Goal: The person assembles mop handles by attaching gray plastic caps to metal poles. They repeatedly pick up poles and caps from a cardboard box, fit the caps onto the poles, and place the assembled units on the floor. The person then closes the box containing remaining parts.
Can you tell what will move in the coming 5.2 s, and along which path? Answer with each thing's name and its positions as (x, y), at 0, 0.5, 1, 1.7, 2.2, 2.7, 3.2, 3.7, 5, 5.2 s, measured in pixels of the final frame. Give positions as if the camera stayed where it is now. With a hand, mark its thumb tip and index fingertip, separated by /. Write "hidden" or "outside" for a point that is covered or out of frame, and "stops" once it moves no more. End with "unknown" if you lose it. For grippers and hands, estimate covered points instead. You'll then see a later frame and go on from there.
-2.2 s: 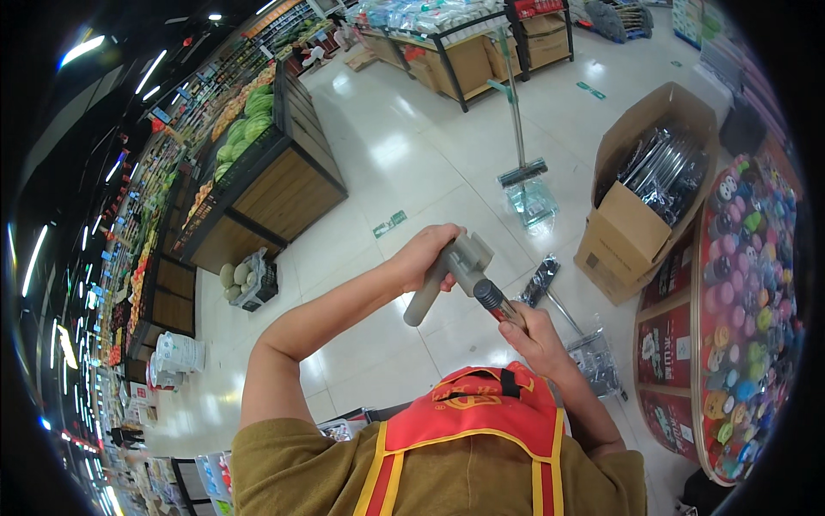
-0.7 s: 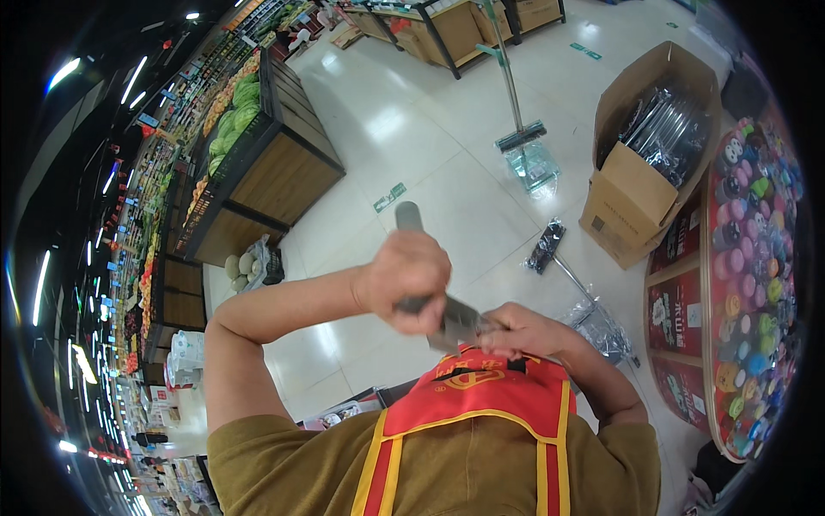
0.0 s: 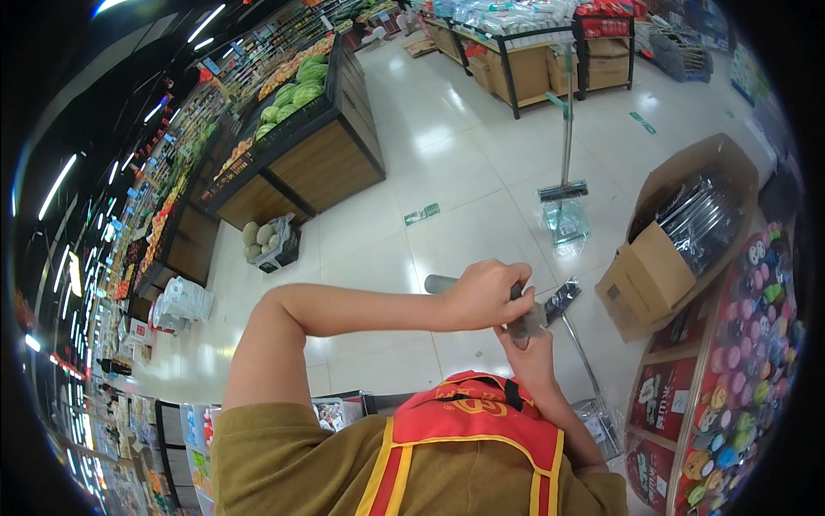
gray plastic handle cap: (496, 299) (500, 327) (557, 350) (565, 282) (513, 315) (511, 356) (571, 284) (608, 267) (696, 355) (689, 348)
metal pole with wrapped dustpan: (554, 381) (564, 394) (529, 374) (539, 378) (540, 373) (555, 373) (565, 370) (551, 376) (533, 371) (517, 370)
left hand: (532, 296)/(513, 293) (560, 295)/(535, 301) (533, 352)/(564, 308) (526, 349)/(572, 301) (577, 303)/(539, 307) (520, 322)/(569, 311) (557, 320)/(535, 278) (537, 342)/(552, 327) (603, 374)/(576, 379) (596, 362)/(563, 383)
right hand: (498, 333)/(506, 329) (527, 331)/(565, 293) (552, 328)/(532, 322) (526, 355)/(520, 328) (520, 314)/(530, 305) (508, 337)/(512, 327) (498, 319)/(497, 304) (543, 317)/(548, 292) (668, 385)/(703, 338) (666, 372)/(694, 326)

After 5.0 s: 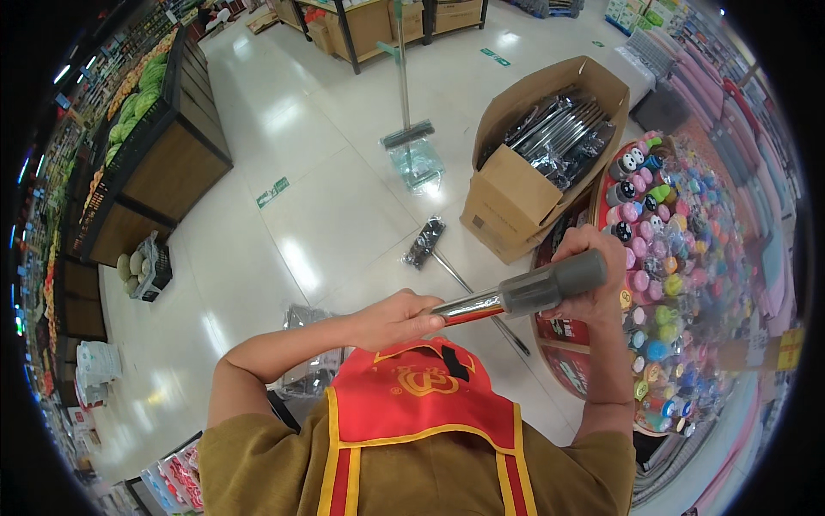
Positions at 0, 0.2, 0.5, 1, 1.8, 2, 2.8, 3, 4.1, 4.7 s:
gray plastic handle cap: (557, 280) (546, 273) (495, 207) (485, 216) (466, 218) (442, 218) (458, 311) (463, 296) (486, 246) (540, 263)
metal pole with wrapped dustpan: (367, 333) (350, 336) (342, 307) (324, 282) (325, 276) (316, 273) (324, 258) (327, 273) (343, 268) (365, 256)
left hand: (445, 320)/(424, 328) (433, 309)/(411, 336) (415, 272)/(396, 301) (389, 254)/(369, 287) (397, 255)/(386, 282) (389, 247)/(365, 286) (414, 285)/(410, 295) (428, 272)/(412, 288) (419, 285)/(411, 288) (411, 282)/(412, 280)
right hand: (528, 319)/(562, 259) (521, 305)/(548, 247) (473, 208)/(507, 203) (452, 233)/(491, 206) (438, 225)/(483, 198) (421, 232)/(462, 190) (468, 316)/(459, 257) (490, 281)/(452, 245) (482, 248)/(487, 205) (517, 228)/(531, 215)

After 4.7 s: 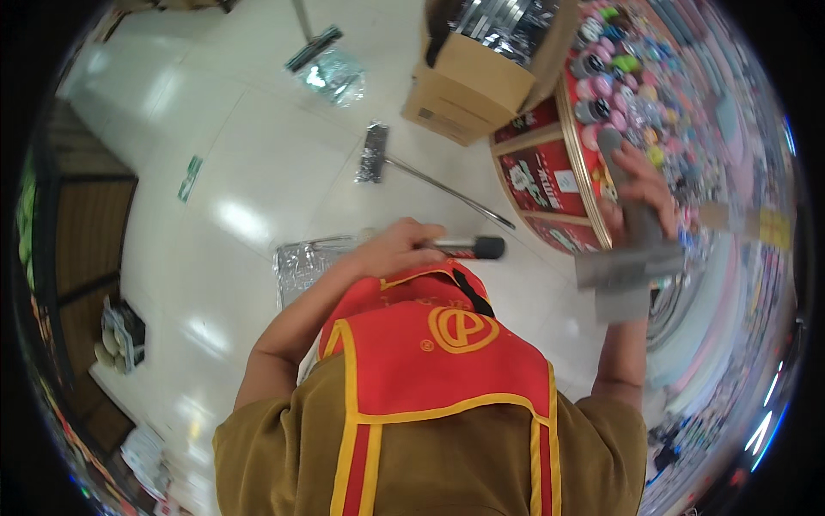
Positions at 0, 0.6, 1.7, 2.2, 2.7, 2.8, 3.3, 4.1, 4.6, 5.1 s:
gray plastic handle cap: (634, 245) (617, 205) (567, 222) (552, 215) (538, 208) (533, 210) (521, 216) (497, 211) (499, 201) (530, 166)
metal pole with wrapped dustpan: (367, 245) (322, 205) (337, 177) (312, 195) (297, 209) (293, 210) (272, 204) (243, 198) (290, 199) (309, 209)
left hand: (444, 258)/(436, 248) (304, 144)/(314, 161) (310, 134)/(322, 143) (297, 136)/(297, 161) (280, 144)/(285, 170) (280, 145)/(282, 170) (242, 139)/(235, 165) (201, 155)/(191, 180) (284, 146)/(273, 160) (391, 165)/(370, 173)
right hand: (591, 190)/(615, 182) (603, 206)/(606, 209) (560, 226)/(563, 230) (546, 219)/(549, 223) (530, 216)/(534, 215) (526, 219)/(531, 217) (530, 217)/(525, 227) (508, 210)/(502, 224) (501, 213)/(502, 207) (523, 196)/(537, 158)

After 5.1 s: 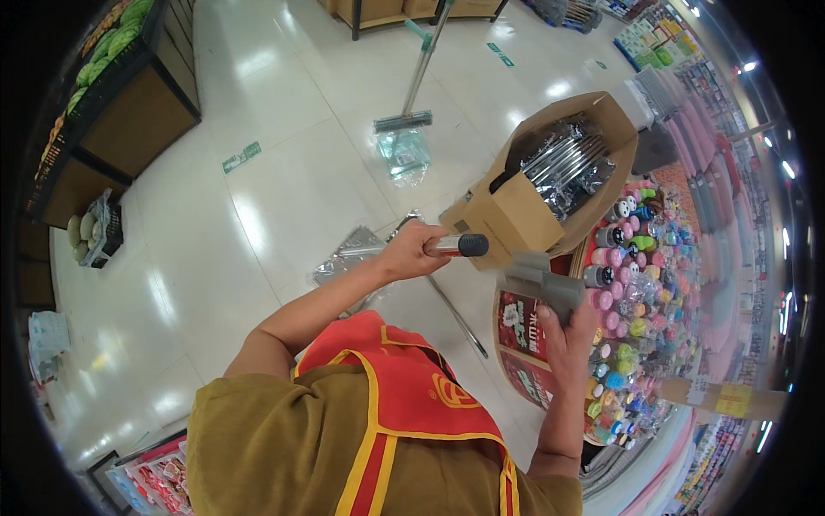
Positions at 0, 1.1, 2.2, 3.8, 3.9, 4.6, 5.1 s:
gray plastic handle cap: (547, 289) (566, 287) (558, 370) (516, 340) (516, 340) (506, 362) (533, 292)
metal pole with wrapped dustpan: (371, 250) (384, 269) (384, 288) (384, 268) (382, 267) (371, 270) (382, 271)
left hand: (446, 253)/(430, 250) (484, 294)/(476, 286) (476, 337)/(471, 333) (456, 317)/(457, 314) (457, 316)/(458, 312) (457, 316)/(452, 310) (466, 303)/(462, 298)
right hand: (535, 307)/(553, 286) (562, 300)/(569, 300) (537, 351)/(547, 323) (520, 318)/(510, 328) (526, 311)/(510, 326) (491, 361)/(494, 336) (511, 278)/(521, 298)

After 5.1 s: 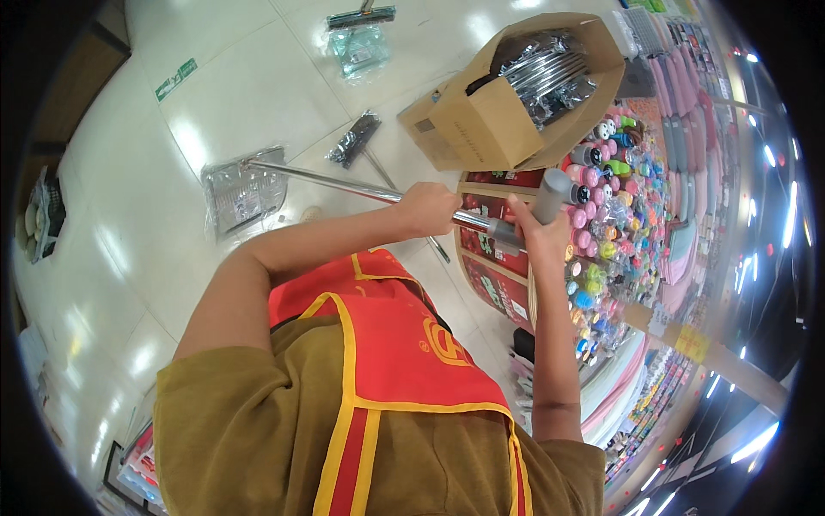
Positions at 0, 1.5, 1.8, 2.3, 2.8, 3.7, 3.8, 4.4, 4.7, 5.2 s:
gray plastic handle cap: (535, 219) (498, 241) (497, 197) (478, 245) (490, 246) (484, 76) (485, 87) (465, 176) (525, 50) (666, 258)
metal pole with wrapped dustpan: (348, 186) (338, 197) (337, 178) (346, 145) (339, 174) (476, 214) (488, 224) (513, 251) (525, 239) (544, 284)
left hand: (449, 221)/(444, 214) (434, 231)/(429, 216) (437, 191)/(431, 179) (421, 202)/(416, 190) (437, 223)/(440, 213) (540, 165)/(516, 161) (566, 190)/(538, 181) (579, 261)/(599, 222) (753, 314)/(730, 162) (636, 292)/(673, 267)
right hand: (511, 200)/(521, 224) (485, 253)/(520, 241) (500, 202)/(505, 221) (515, 275)/(489, 255) (460, 293)/(472, 298) (525, 198)/(527, 164) (519, 194)/(503, 155) (528, 233)/(507, 203) (523, 206)/(522, 204) (558, 230)/(554, 232)

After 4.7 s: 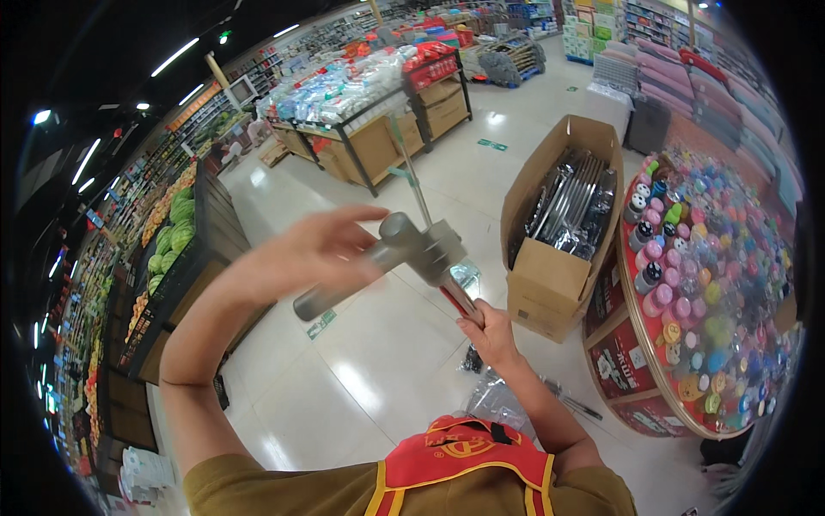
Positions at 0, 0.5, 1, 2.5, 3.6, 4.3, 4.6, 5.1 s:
gray plastic handle cap: (393, 252) (450, 281) (453, 290) (497, 258) (492, 322) (553, 257) (547, 252) (531, 271)
metal pole with wrapped dustpan: (487, 342) (504, 362) (508, 372) (516, 354) (524, 369) (511, 343) (517, 352) (506, 359)
left hand: (377, 258)/(384, 225) (429, 313)/(416, 285) (417, 304)/(415, 283) (445, 280)/(433, 269) (434, 330)/(451, 311) (516, 254)/(515, 206) (556, 313)/(547, 253) (539, 331)/(542, 266)
right hand: (457, 321)/(475, 321) (465, 320)/(480, 323) (464, 343)/(480, 352) (497, 284)/(509, 296) (497, 357)/(494, 344) (510, 322)/(525, 319) (521, 318)/(514, 293) (509, 338)/(499, 306)

